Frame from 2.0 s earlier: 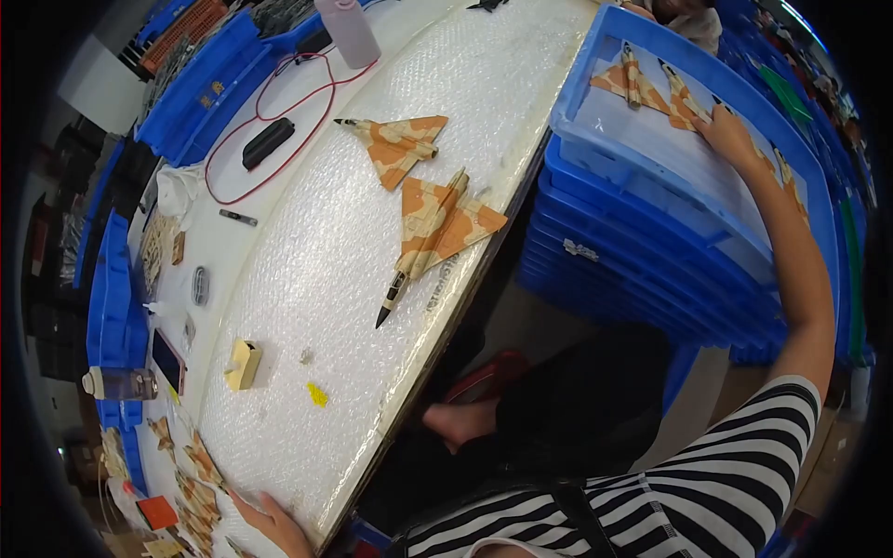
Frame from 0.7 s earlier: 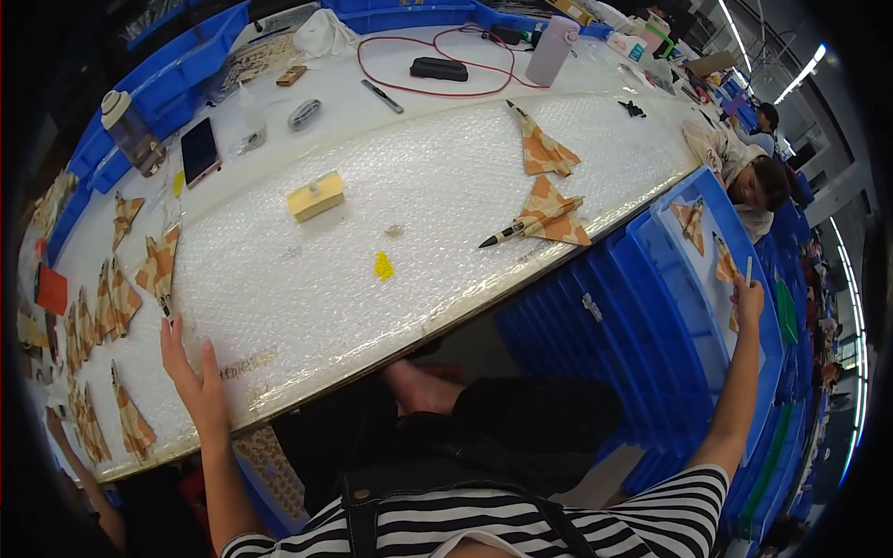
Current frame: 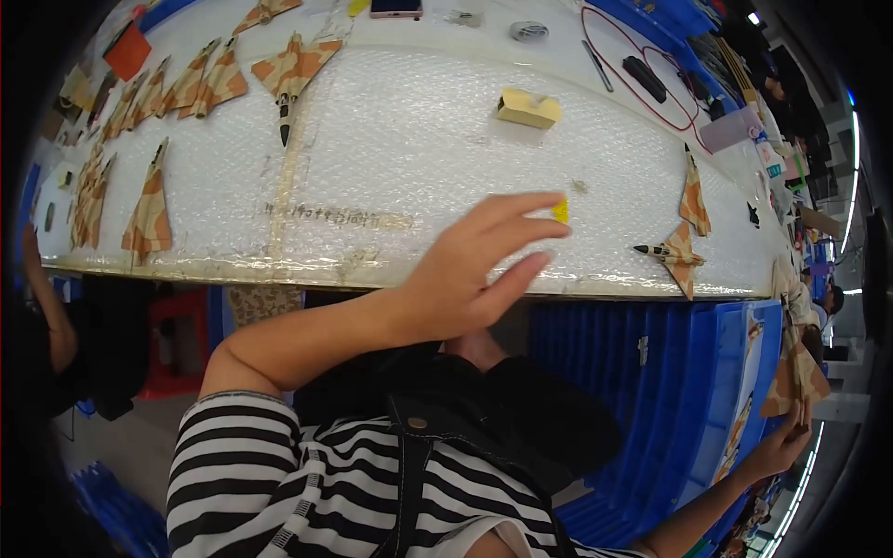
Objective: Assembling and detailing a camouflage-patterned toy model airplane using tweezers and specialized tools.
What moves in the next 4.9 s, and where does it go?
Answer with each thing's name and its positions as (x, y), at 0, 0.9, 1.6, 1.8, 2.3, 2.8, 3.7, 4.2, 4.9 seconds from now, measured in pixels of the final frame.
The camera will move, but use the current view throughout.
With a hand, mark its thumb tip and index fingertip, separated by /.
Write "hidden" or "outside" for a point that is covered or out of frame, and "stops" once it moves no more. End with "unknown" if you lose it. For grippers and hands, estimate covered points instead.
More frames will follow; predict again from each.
camouflage toy jet airplane: (795, 377) (445, 257) (452, 279) (451, 282) (452, 236) (458, 241) (461, 258) (455, 261) (464, 257)
metal tweezers: hidden (626, 175) (424, 127) (459, 108) (604, 196) (611, 210) (565, 114) (610, 111) (563, 89)
thin needle glue applicator: hidden hidden hidden hidden hidden hidden hidden (555, 90) (534, 90)
left hand: (536, 266)/(566, 234) (469, 213)/(480, 218) (462, 303)/(470, 266) (463, 307)/(471, 265) (446, 227)/(456, 210) (444, 211)/(463, 208) (464, 235)/(472, 233) (467, 247)/(471, 241) (478, 248)/(474, 240)
right hand: (797, 411)/(804, 403) (583, 159)/(580, 153) (422, 132)/(426, 128) (437, 124)/(441, 122) (573, 204)/(576, 209) (581, 215)/(581, 217) (553, 124)/(559, 118) (572, 96)/(579, 94) (555, 82)/(560, 87)

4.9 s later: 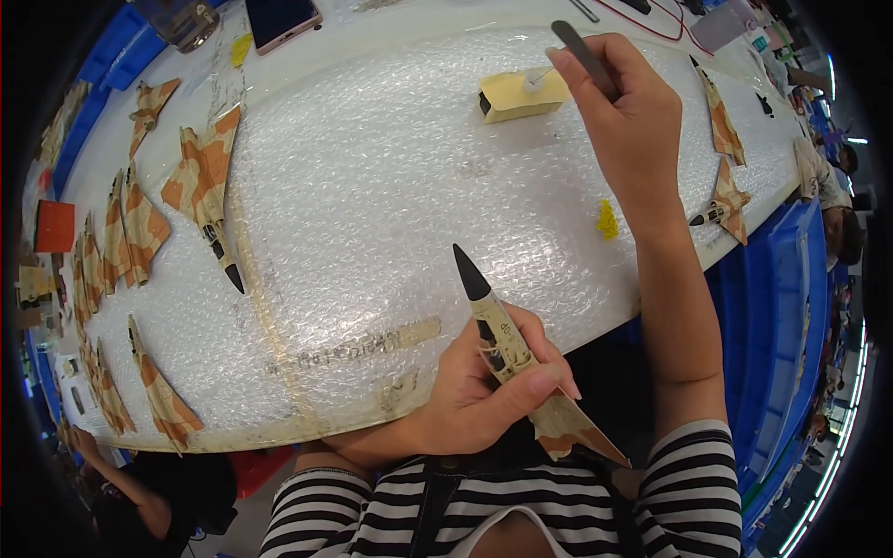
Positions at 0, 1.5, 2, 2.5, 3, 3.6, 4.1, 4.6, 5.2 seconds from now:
camouflage toy jet airplane: (534, 384) (575, 432) (574, 433) (576, 434) (601, 428) (580, 384) (562, 395) stops
metal tweezers: (587, 61) (638, 439) (634, 448) (634, 440) (657, 444) (690, 153) (563, 86) (685, 314) (676, 323)
thin needle glue applicator: (544, 73) hidden hidden hidden hidden hidden hidden (575, 301) (572, 306)
left hand: (550, 373)/(538, 346) (596, 394)/(595, 402) (596, 394)/(594, 408) (601, 387)/(599, 402) (629, 401)/(619, 399) (579, 319)/(580, 339) (583, 370)/(579, 379) stops
right hand: (575, 55)/(580, 56) (604, 441)/(606, 447) (600, 444)/(597, 447) (602, 437)/(603, 446) (628, 435)/(624, 439) (645, 154)/(632, 156) (545, 87)/(555, 76) (626, 270)/(619, 276) (614, 280)/(609, 280)

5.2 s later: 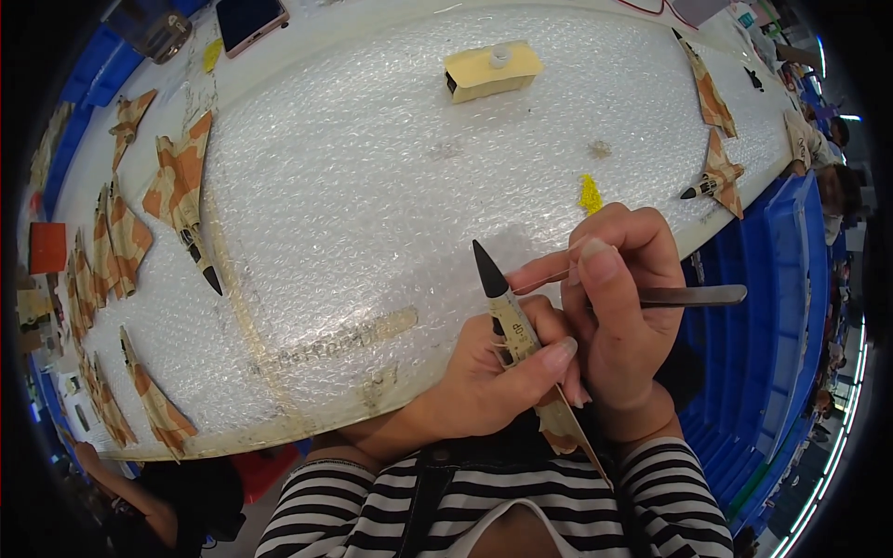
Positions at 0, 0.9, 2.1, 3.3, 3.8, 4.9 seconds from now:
camouflage toy jet airplane: (541, 384) (540, 386) (558, 362) (562, 364) (567, 365) (529, 358)
metal tweezers: (667, 297) (668, 358) (755, 178) (680, 317) (718, 316) (534, 31)
thin needle glue applicator: (548, 283) (566, 307) (589, 141) (559, 272) (593, 267) hidden
left hand: (563, 353)/(560, 363) (567, 331)/(571, 340) (557, 343)/(565, 314) (579, 348)/(576, 300) (576, 357)/(578, 301) (492, 306)/(540, 270)
right hand: (594, 253)/(588, 253) (585, 308)/(580, 285) (654, 119)/(641, 128) (605, 236)/(606, 251) (659, 233)/(641, 241) (524, 25)/(537, 30)

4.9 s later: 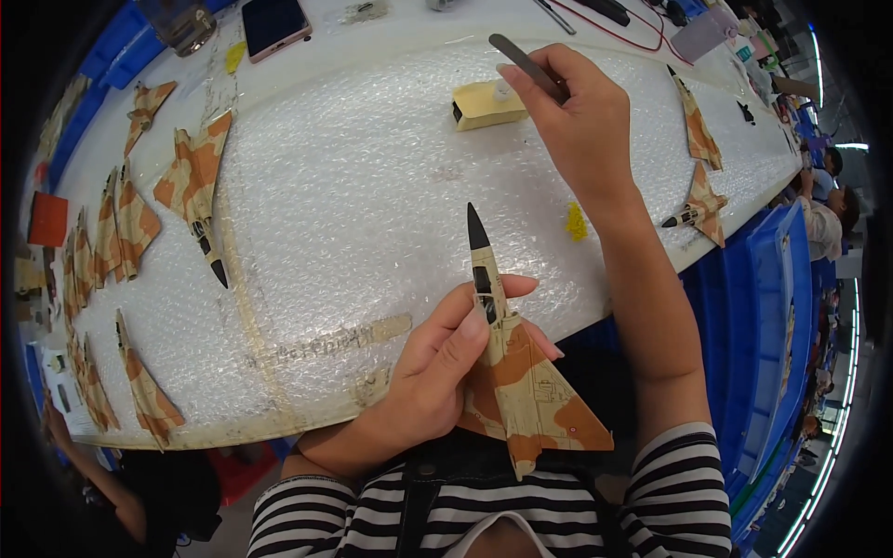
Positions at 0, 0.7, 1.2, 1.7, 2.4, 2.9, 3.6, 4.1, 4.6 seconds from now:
camouflage toy jet airplane: (511, 363) (508, 370) (506, 375) (501, 378) (511, 368) (533, 339) (529, 336) (518, 343) (518, 344)
metal tweezers: (533, 71) (611, 228) (606, 236) (625, 87) (698, 160) (660, 185) (654, 196) (614, 245) (620, 247)
right hand: (525, 65)/(536, 69) (524, 225)/(532, 226) (521, 232)/(531, 233) (550, 92)/(550, 102) (681, 127)/(665, 131) (621, 178)/(628, 173) (615, 191)/(623, 180) (599, 241)/(596, 240) (604, 243)/(598, 239)

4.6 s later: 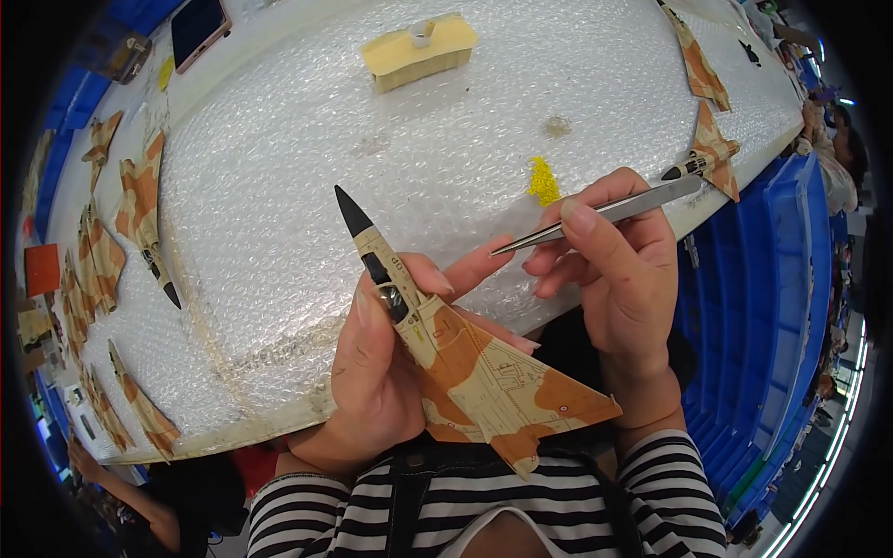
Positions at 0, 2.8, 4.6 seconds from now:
camouflage toy jet airplane: (458, 356) (464, 354) (495, 363)
metal tweezers: (600, 215) (603, 217) (624, 236)
left hand: (343, 286)/(440, 280) (346, 287)/(449, 282) (461, 356)/(493, 280)
right hand: (576, 211)/(570, 205) (581, 210)/(576, 209) (573, 250)/(575, 235)

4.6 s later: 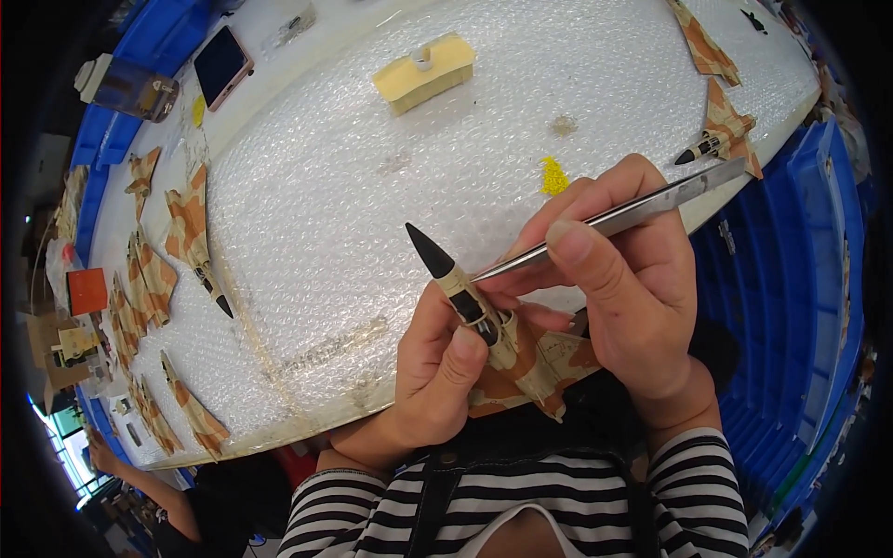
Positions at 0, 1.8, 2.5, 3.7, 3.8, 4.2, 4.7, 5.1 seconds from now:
camouflage toy jet airplane: (509, 349) hidden (499, 301) (433, 287) (225, 280) (184, 332) (172, 364) (171, 395)
metal tweezers: (611, 220) (623, 239) (775, 280) (756, 126) (654, 49) (462, 30) (647, 2) (558, 365)
thin needle glue applicator: hidden hidden hidden hidden hidden hidden (433, 25) (319, 294)
right hand: (563, 238)/(566, 225) (563, 263)/(578, 233) (775, 254)/(759, 228) (706, 116)/(656, 131) (598, 63)/(567, 79) (431, 56)/(448, 44) (464, 16)/(473, 14) (338, 275)/(355, 241)

